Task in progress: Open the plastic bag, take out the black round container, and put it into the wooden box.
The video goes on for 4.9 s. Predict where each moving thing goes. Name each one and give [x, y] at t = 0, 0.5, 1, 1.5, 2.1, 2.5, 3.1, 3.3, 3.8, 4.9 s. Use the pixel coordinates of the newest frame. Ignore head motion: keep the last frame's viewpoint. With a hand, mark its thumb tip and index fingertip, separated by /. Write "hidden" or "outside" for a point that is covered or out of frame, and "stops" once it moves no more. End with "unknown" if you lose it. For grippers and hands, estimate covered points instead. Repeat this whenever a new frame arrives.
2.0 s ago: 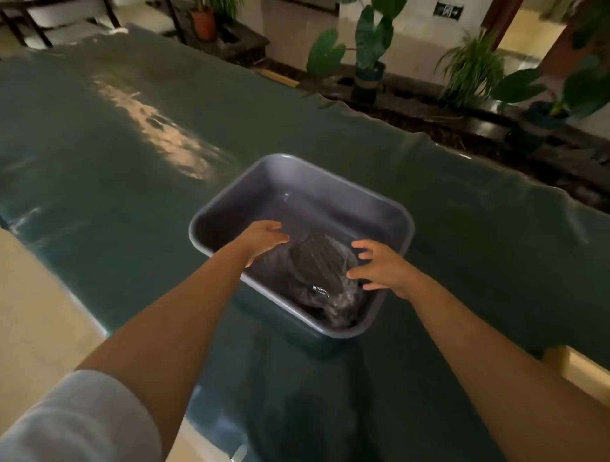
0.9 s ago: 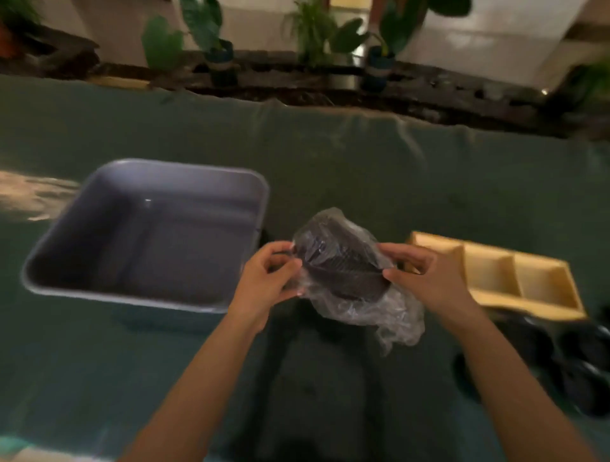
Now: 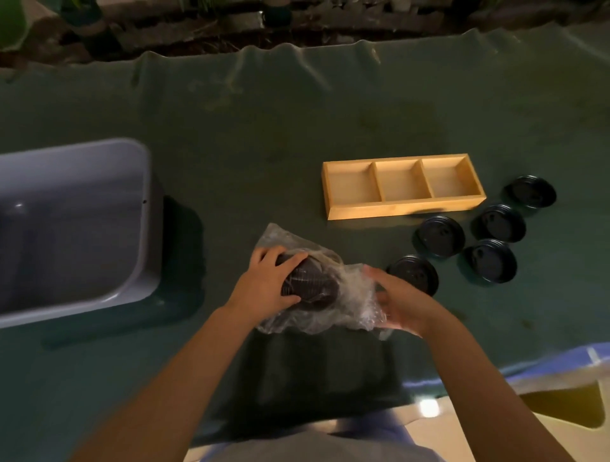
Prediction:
clear plastic bag: [319, 289] [349, 284] [347, 276] [353, 279] [353, 287] [350, 284] [346, 292] [349, 292] [351, 292] [359, 270]
stack of black lids: [324, 286] [331, 280] [335, 272] [333, 275] [336, 282] [335, 278] [333, 272] [352, 272] [364, 272] [354, 180]
left hand: [299, 295]/[304, 247] [301, 296]/[303, 247] [302, 295]/[299, 246] [301, 295]/[298, 245] [303, 298]/[300, 248] [305, 300]/[296, 246] [301, 296]/[291, 248] [301, 295]/[291, 248] [300, 292]/[289, 246] [302, 288]/[280, 248]
right hand: [360, 273]/[351, 290] [426, 259]/[450, 241] [420, 250]/[392, 242] [424, 328]/[414, 313] [380, 319]/[375, 256] [363, 282]/[350, 270] [319, 277]/[334, 251] [343, 273]/[349, 250] [354, 282]/[361, 249] [359, 173]/[357, 163]

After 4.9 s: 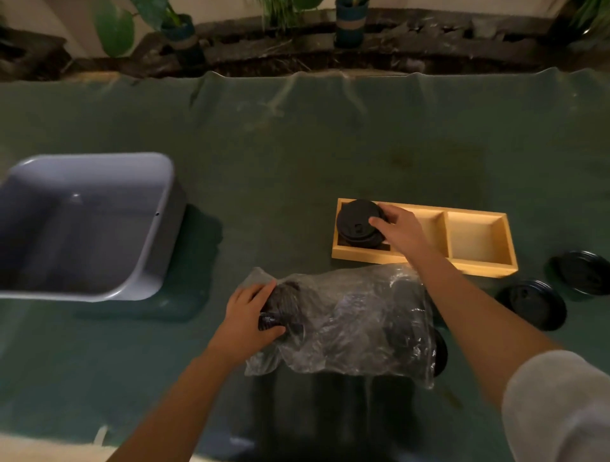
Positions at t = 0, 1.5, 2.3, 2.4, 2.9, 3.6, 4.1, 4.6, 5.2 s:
clear plastic bag: [341, 322] [323, 328] [323, 333] [322, 332] [323, 333] [321, 334] [331, 340] [324, 337] [332, 327]
stack of black lids: [291, 307] [278, 306] [289, 302] [291, 301] [302, 299] [311, 304] [351, 321] [329, 313] [449, 231]
stack of black lids: [273, 307] [255, 311] [253, 312] [254, 311] [258, 310] [263, 309] [264, 312] [264, 312] [260, 310]
left hand: [283, 326]/[272, 278] [263, 333]/[255, 284] [264, 334]/[254, 285] [265, 334]/[254, 285] [267, 332]/[253, 285] [273, 333]/[254, 288] stops
right hand: [370, 217]/[372, 205] [288, 317]/[284, 304] [279, 316]/[291, 287] [286, 308]/[299, 279] [292, 308]/[301, 280] [293, 313]/[318, 285] [340, 315]/[364, 297] [320, 311]/[337, 290] [457, 224]/[463, 219]

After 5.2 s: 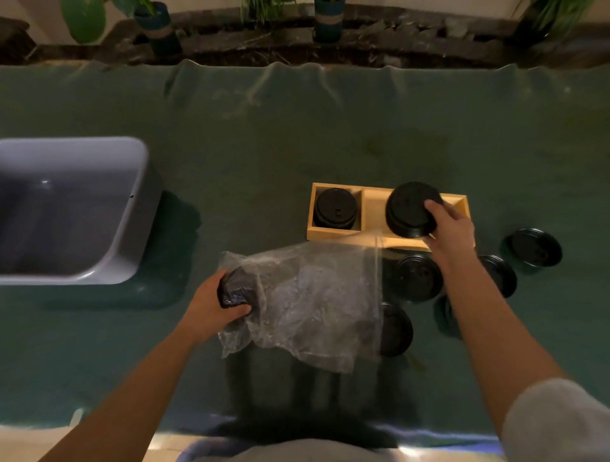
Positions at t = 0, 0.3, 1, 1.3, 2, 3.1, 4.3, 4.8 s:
clear plastic bag: [307, 303] [304, 306] [302, 305] [302, 308] [309, 306] [260, 300] [240, 305] [240, 305]
stack of black lids: [413, 210] [388, 210] stops
stack of black lids: [236, 290] [235, 292] [234, 293] [235, 292] [237, 295] [279, 272] [465, 199] [442, 218]
left hand: [249, 310]/[229, 271] [247, 313]/[227, 272] [247, 314]/[228, 273] [247, 314]/[229, 273] [216, 297]/[220, 295] [172, 294]/[180, 290] [456, 192]/[456, 194] [432, 211]/[419, 208]
right hand: [420, 203]/[426, 200] [392, 202]/[405, 197] [390, 217]/[396, 200] [388, 227]/[392, 205] [249, 304]/[241, 288] [291, 279]/[300, 250] [488, 186]/[473, 194] [458, 209]/[457, 211]

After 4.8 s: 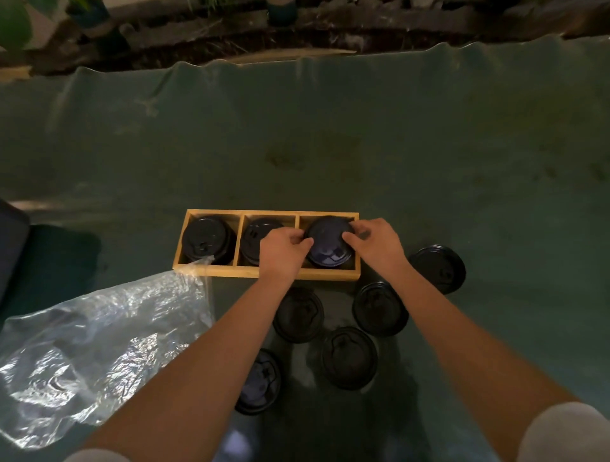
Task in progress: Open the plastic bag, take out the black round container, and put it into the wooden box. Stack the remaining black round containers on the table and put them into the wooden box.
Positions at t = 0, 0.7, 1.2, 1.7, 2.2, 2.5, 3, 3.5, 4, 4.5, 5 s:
black round lid: [258, 382] [258, 380] [270, 376] [271, 373] [263, 371] [275, 367] [298, 355] [299, 355] [300, 353] [302, 357] [300, 349]
black round lid: [349, 358] [349, 358] [343, 350] [276, 361] [267, 362] hidden hidden hidden hidden hidden hidden
black round lid: [299, 314] [299, 314] [299, 314] [296, 313] [302, 324] [279, 356] [301, 345] hidden hidden hidden hidden
black round lid: [380, 309] [380, 309] [380, 309] [380, 309] [380, 309] [377, 306] [374, 303] [302, 347] [303, 345] hidden hidden
black round lid: [439, 269] [439, 269] [439, 269] [439, 269] [439, 269] [439, 269] [439, 269] [437, 268] [410, 279] [314, 338] [306, 335]
left hand: [309, 237]/[301, 232] [249, 368]/[248, 338] [253, 369]/[251, 369] [252, 364]/[256, 343] [236, 353]/[253, 347] [254, 362]/[256, 344] [274, 346]/[280, 331] [278, 361]/[282, 337] [272, 343]/[281, 332] [279, 342]/[283, 330] [280, 360]/[278, 319]
right hand: [344, 231]/[348, 232] [378, 360]/[391, 357] [361, 356]/[363, 366] [314, 323]/[321, 324] [323, 327]/[323, 331] [369, 314]/[379, 309] [385, 321]/[385, 312] [445, 282]/[468, 286] [424, 306]/[427, 298] [340, 349]/[338, 347] [334, 341]/[330, 338]

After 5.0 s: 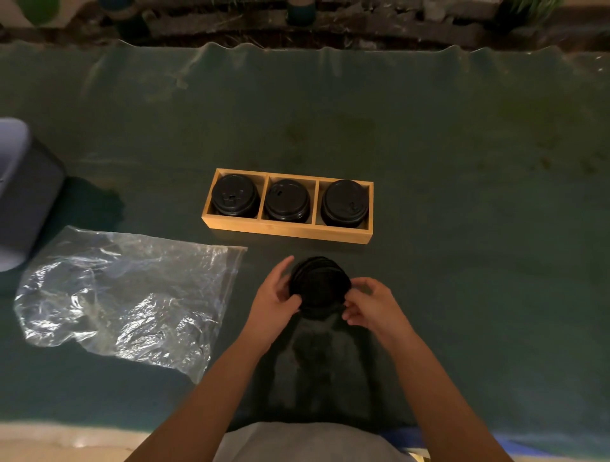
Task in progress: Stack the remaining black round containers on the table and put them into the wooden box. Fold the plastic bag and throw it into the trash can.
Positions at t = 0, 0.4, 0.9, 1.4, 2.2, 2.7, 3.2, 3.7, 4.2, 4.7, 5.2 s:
clear plastic bag: [132, 298] [132, 298] [132, 298] [132, 298] [132, 298] [132, 298] [139, 270] [152, 256] [42, 36] outside outside
black round lid: [318, 288] [327, 274] [300, 257] [276, 174] [286, 191] [282, 195] stops
left hand: [299, 297]/[301, 259] [313, 289]/[313, 240] [282, 254]/[279, 241] [257, 178]/[259, 180] [280, 203]/[276, 184] [124, 199]/[125, 182] [40, 295]/[35, 287] [87, 294]/[107, 295] outside outside outside
right hand: [348, 286]/[343, 285] [334, 257]/[328, 253] [319, 249]/[317, 239] [288, 159]/[291, 159] [298, 190]/[295, 188] [276, 234]/[276, 235] [211, 271]/[206, 283] [210, 270]/[204, 279] [125, 65]/[181, 102] outside outside

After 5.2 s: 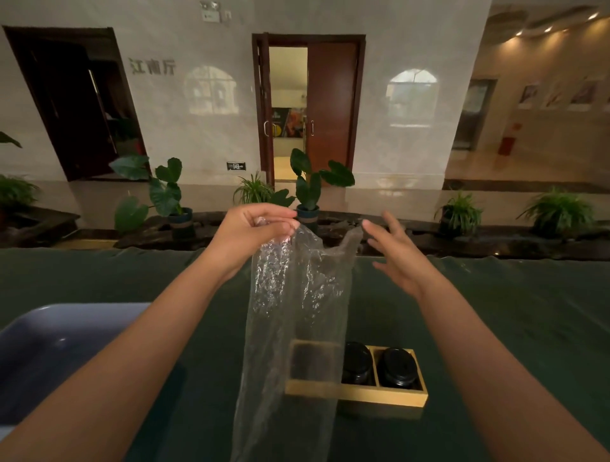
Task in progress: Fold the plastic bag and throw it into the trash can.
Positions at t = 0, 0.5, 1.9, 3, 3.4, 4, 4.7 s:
clear plastic bag: [294, 333] [312, 332] [312, 293] [314, 293] [320, 278] [319, 326] [317, 288]
left hand: [288, 229]/[295, 215] [257, 223]/[258, 203] [268, 254]/[262, 261] [273, 279]/[287, 254] [276, 288]/[283, 253] [291, 261]/[291, 252] [290, 284]/[277, 272]
right hand: [358, 224]/[368, 214] [375, 242]/[371, 241] [373, 283]/[375, 262] [357, 313]/[353, 256] [365, 299]/[364, 257] [327, 306]/[327, 251] [346, 284]/[336, 263]

